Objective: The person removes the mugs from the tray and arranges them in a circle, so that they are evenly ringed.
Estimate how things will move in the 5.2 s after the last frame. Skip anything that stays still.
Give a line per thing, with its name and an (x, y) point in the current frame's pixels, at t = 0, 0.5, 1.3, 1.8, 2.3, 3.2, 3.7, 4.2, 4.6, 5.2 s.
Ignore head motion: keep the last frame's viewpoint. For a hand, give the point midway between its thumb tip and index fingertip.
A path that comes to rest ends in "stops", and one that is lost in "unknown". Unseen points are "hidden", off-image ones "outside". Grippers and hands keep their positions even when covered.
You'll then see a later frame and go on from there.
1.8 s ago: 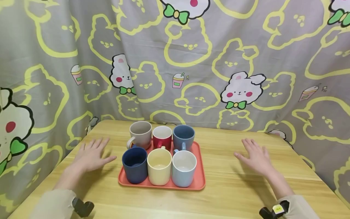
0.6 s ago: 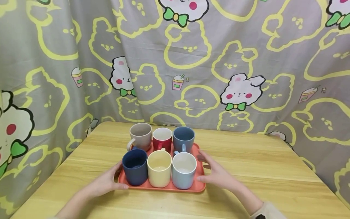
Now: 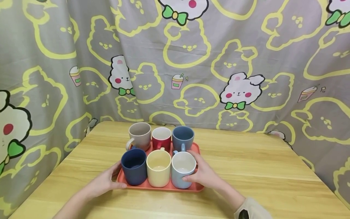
light blue mug with white interior: (183, 170) (183, 171) (192, 166) (217, 162) (235, 155) (237, 149) (237, 147) stops
right hand: (184, 165) (182, 166) (194, 162) (221, 159) (239, 152) (240, 144) (241, 143) (243, 142) (248, 133) (215, 137)

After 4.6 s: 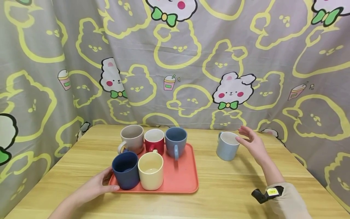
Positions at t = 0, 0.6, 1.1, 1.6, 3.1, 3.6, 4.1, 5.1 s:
pale yellow mug: (151, 171) (151, 171) (151, 171) (151, 171) (155, 170) (175, 174) (222, 167) (254, 159)
right hand: (240, 132) (207, 138) (183, 153) (163, 164) (156, 164) (179, 168) (227, 163) (262, 154)

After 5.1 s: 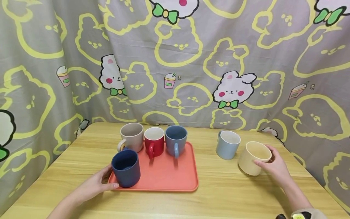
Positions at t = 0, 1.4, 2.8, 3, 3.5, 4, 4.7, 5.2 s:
pale yellow mug: (254, 158) (248, 153) stops
right hand: (262, 153) (256, 148) (231, 139) (216, 143) (168, 151) (136, 156) (124, 163) (124, 164)

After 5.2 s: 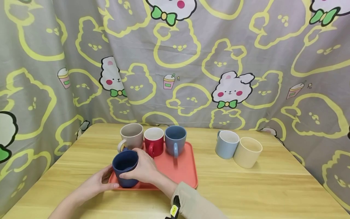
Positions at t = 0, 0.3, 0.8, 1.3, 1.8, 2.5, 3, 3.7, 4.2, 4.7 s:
navy blue mug: (126, 169) (131, 169) (144, 170) (163, 173) (195, 165) (209, 155) (209, 155) (211, 150) (210, 149) (208, 149)
right hand: (124, 164) (130, 164) (143, 165) (164, 170) (198, 161) (212, 151) (214, 151) (221, 150) (223, 149) (225, 144)

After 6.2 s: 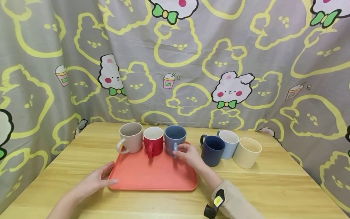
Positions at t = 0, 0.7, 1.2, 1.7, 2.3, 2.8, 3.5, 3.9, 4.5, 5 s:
slate blue mug: (176, 141) (176, 141) (178, 143) (198, 142) (228, 151) (239, 161) (231, 170) (229, 170) (228, 169) (227, 167)
right hand: (174, 151) (175, 151) (182, 156) (208, 158) (241, 171) (248, 181) (238, 188) (233, 190) (227, 188) (227, 186)

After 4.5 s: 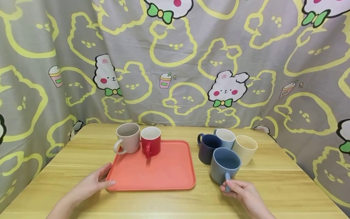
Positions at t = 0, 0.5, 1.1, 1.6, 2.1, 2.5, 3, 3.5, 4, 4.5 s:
red mug with white interior: (151, 141) (151, 141) (151, 141) (151, 141) (151, 141) (151, 141) (151, 140) (151, 142) (156, 143) (169, 133)
right hand: (225, 185) (225, 184) (235, 178) (216, 150) (162, 144) (150, 148) (145, 152) (148, 151) (157, 148) (171, 141)

